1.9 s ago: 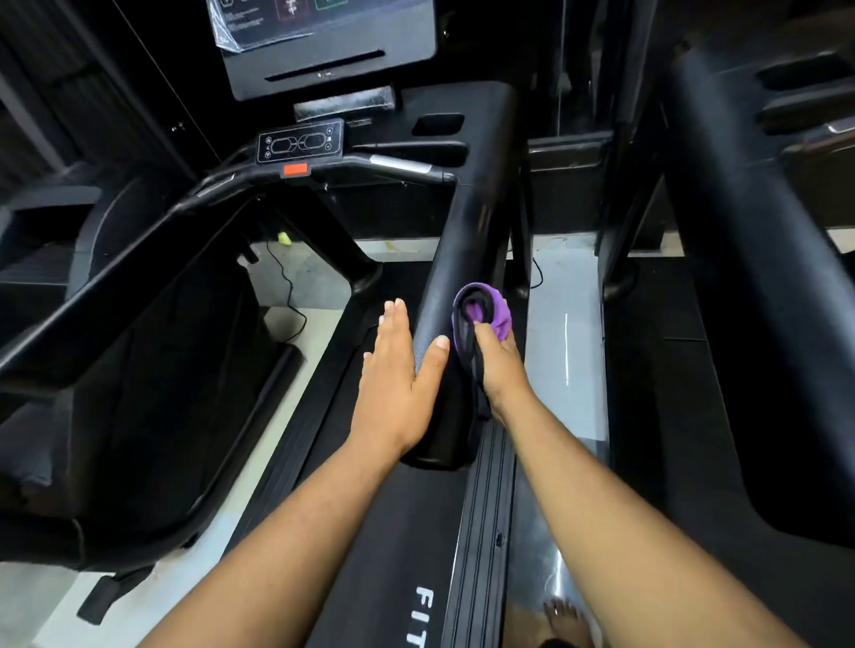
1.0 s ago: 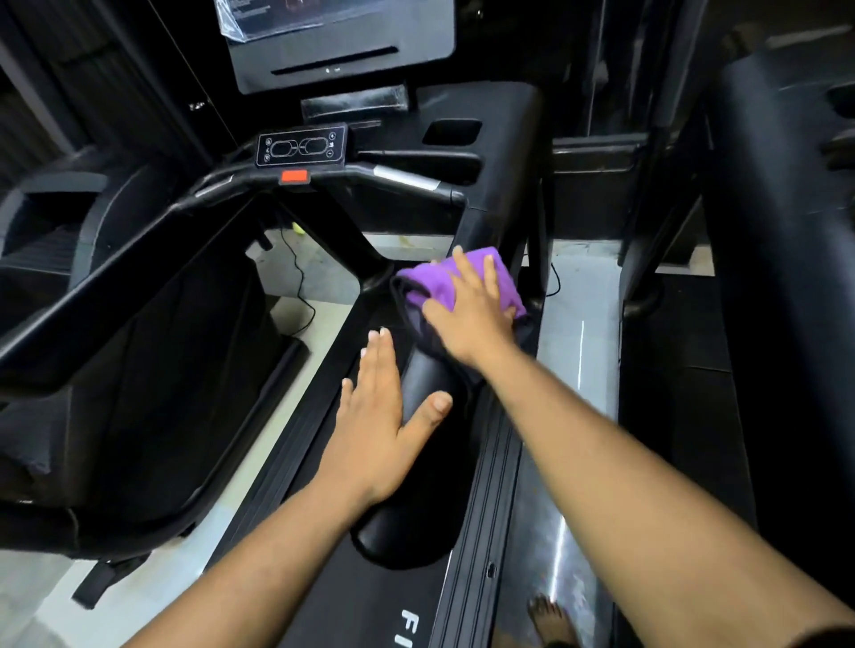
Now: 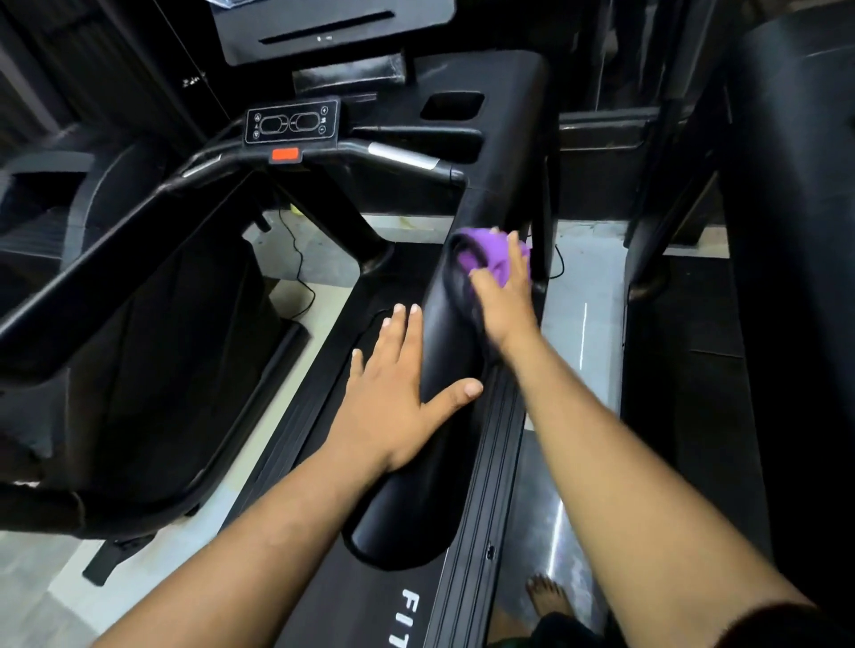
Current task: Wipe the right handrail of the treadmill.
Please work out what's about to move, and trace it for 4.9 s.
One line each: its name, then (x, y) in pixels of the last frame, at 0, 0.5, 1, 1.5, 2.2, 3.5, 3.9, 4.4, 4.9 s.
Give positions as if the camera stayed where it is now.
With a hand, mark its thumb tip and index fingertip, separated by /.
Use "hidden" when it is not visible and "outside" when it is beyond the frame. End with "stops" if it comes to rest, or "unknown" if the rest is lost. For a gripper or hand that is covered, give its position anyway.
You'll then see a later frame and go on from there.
purple and black cleaning cloth: (486, 262) (502, 285) (459, 309) (421, 474) (458, 317) (503, 144) (508, 126) (520, 110) (541, 151)
left hand: (474, 383)/(414, 305) (473, 380)/(413, 305) (427, 425)/(364, 335) (380, 523)/(336, 399) (445, 361)/(385, 297) (525, 194)/(465, 157) (530, 166)/(473, 134) (529, 163)/(475, 128) (532, 157)/(478, 126)
right hand: (470, 273)/(492, 234) (486, 283)/(498, 277) (435, 306)/(469, 264) (380, 507)/(397, 432) (422, 329)/(442, 275) (485, 145)/(496, 118) (488, 132)/(495, 101) (509, 111)/(523, 87) (537, 147)/(537, 160)

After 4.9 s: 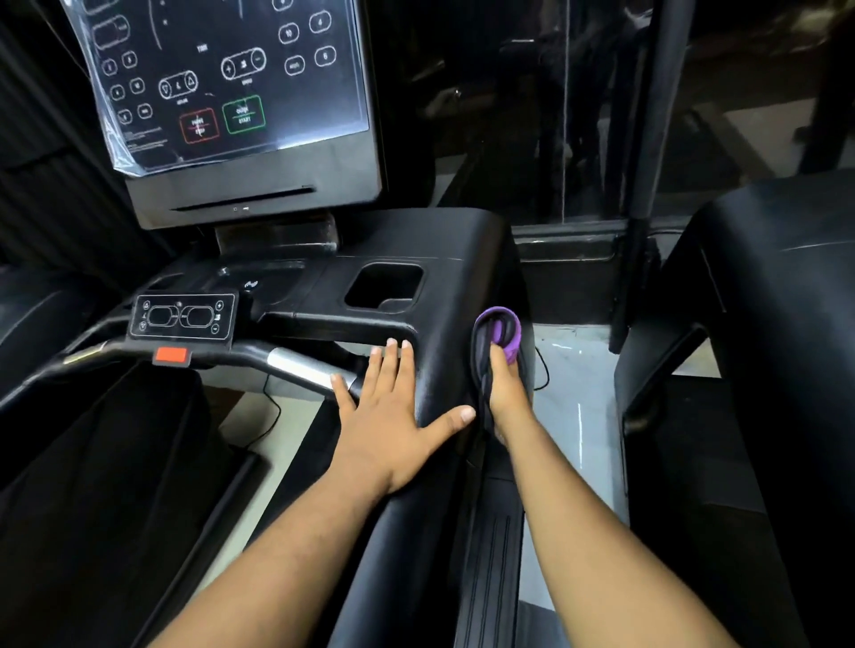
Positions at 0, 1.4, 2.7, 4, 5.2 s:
purple and black cleaning cloth: (494, 342) (444, 383) (457, 489) outside hidden
left hand: (469, 408)/(404, 339) (444, 514)/(374, 408) outside/(331, 502) unknown
right hand: (486, 349)/(492, 341) (409, 385)/(445, 339) (431, 491)/(463, 455) outside unknown

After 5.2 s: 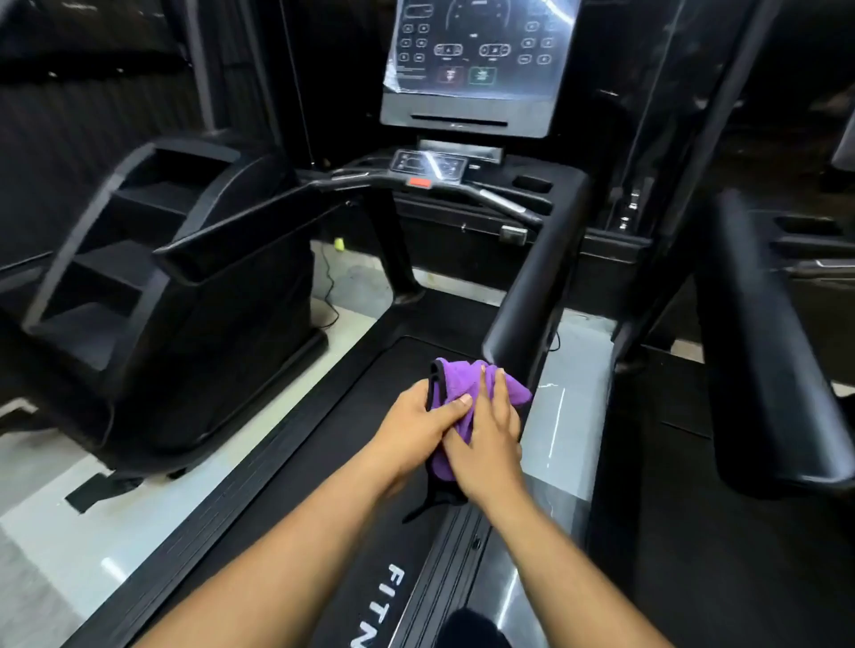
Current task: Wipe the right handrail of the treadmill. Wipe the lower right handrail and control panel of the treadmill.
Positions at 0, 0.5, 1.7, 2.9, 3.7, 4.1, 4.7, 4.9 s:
purple and black cleaning cloth: (468, 401) (372, 348) (416, 273) (506, 345) (511, 331) (518, 345) (517, 307) (526, 278)
left hand: (466, 400)/(472, 393) (359, 324)/(371, 306) (414, 258)/(418, 252) (510, 274)/(539, 252) (513, 272)/(541, 251) (512, 269)/(540, 244) (514, 259)/(541, 236) (517, 256)/(544, 232)
right hand: (438, 416)/(481, 361) (382, 327)/(406, 296) (420, 279)/(437, 291) (464, 365)/(483, 342) (458, 366)/(504, 318) (470, 367)/(489, 357) (476, 340)/(511, 295) (502, 294)/(520, 266)

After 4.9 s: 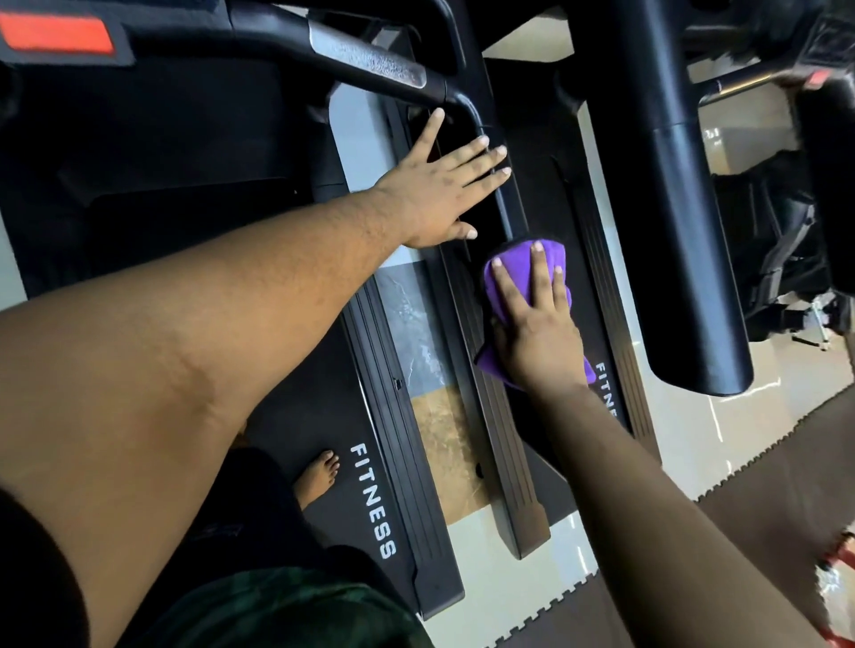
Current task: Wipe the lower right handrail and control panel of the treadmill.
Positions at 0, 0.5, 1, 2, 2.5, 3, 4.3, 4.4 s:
purple and black cleaning cloth: (532, 302) (516, 293) (502, 227) (496, 191) (494, 178) (496, 146) (323, 73) (328, 67)
left hand: (475, 229)/(503, 160) (427, 205)/(484, 133) (428, 158)/(490, 115) (403, 123)/(465, 76) (413, 135)/(468, 63) (366, 127)/(398, 14) (211, 95)/outside (220, 90)/outside
right hand: (494, 324)/(500, 263) (464, 343)/(463, 280) (475, 239)/(502, 163) (459, 220)/(470, 134) (460, 169)/(497, 106) (460, 137)/(484, 78) (236, 42)/(273, 23) (250, 80)/(280, 17)

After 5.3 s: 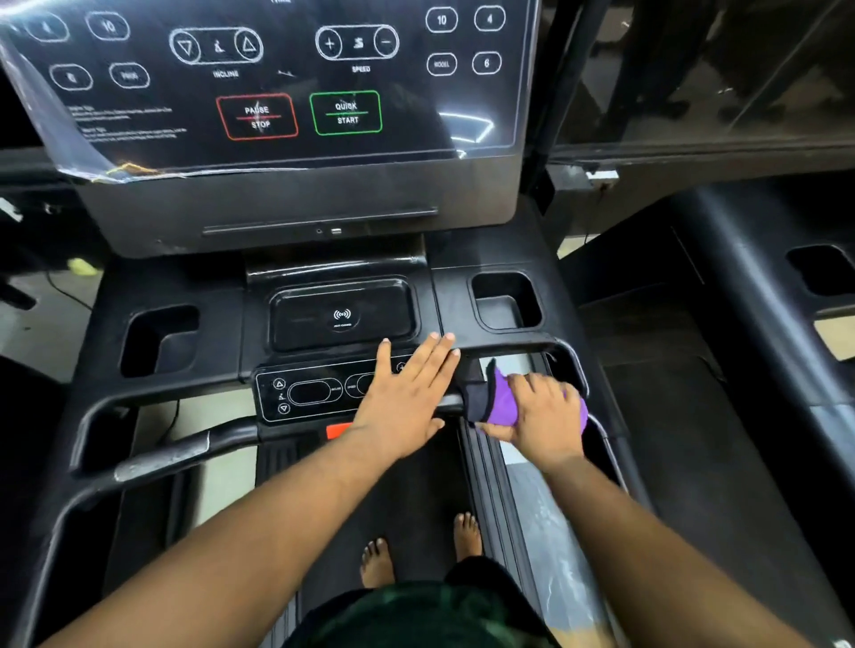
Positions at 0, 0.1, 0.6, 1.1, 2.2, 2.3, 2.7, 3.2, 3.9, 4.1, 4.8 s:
purple and black cleaning cloth: (514, 399) (512, 416) (527, 417) (595, 338) (514, 282) (514, 286) (511, 276) (536, 292) (529, 340) (514, 343) (526, 341)
left hand: (442, 420)/(449, 345) (446, 420)/(453, 343) (466, 421)/(455, 340) (502, 376)/(470, 306) (483, 371)/(453, 298) (483, 372)/(452, 299) (486, 371)/(452, 299) (486, 374)/(452, 300) (482, 380)/(452, 302) stops
right hand: (478, 430)/(512, 393) (484, 423)/(509, 391) (500, 420)/(513, 389) (606, 348)/(606, 302) (475, 289)/(490, 247) (482, 300)/(488, 256) (479, 277)/(484, 245) (530, 312)/(525, 283) (485, 335)/(501, 325) (477, 323)/(488, 318) (495, 346)/(510, 325)

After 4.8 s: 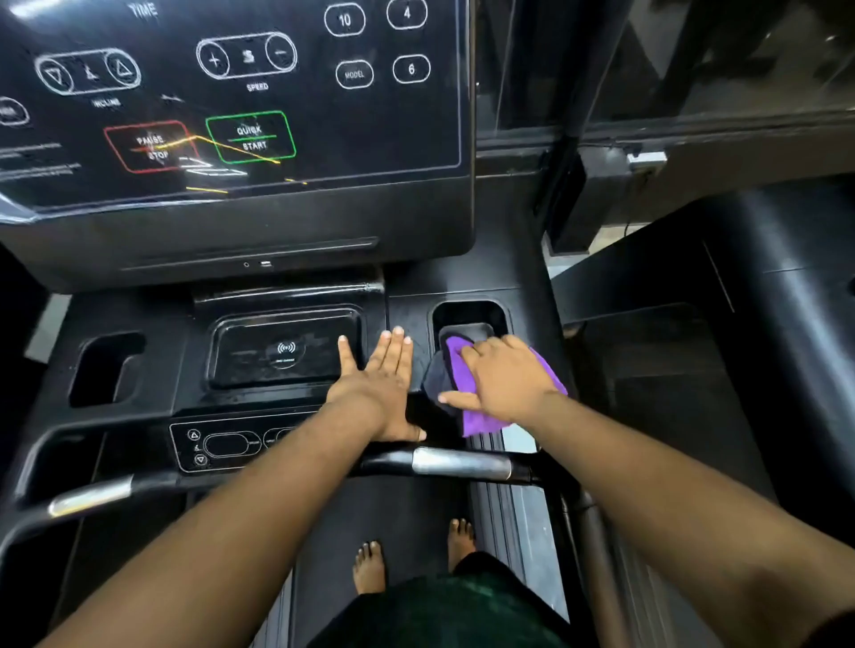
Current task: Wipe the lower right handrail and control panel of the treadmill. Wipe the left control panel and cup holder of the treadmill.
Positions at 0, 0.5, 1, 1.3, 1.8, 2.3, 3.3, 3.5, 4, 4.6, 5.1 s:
purple and black cleaning cloth: (489, 385) (493, 372) (457, 411) (354, 476) (191, 542) (108, 493) (91, 498) (85, 501) (112, 482) (109, 505) (101, 508)
left hand: (426, 434)/(404, 337) (427, 433)/(404, 336) (447, 394)/(442, 396) (360, 445)/(360, 433) (146, 526)/(148, 507) (69, 494)/(68, 486) (5, 555)/outside outside (2, 549)/(12, 483) outside/(2, 485) outside/(9, 483)
right hand: (447, 392)/(477, 362) (469, 398)/(481, 345) (448, 409)/(453, 378) (336, 505)/(375, 430) (204, 523)/(220, 464) (98, 525)/(79, 477) (64, 538)/(72, 485) (48, 536)/(63, 485) (106, 539)/(96, 481) (76, 528)/(128, 473) (59, 535)/(115, 483)

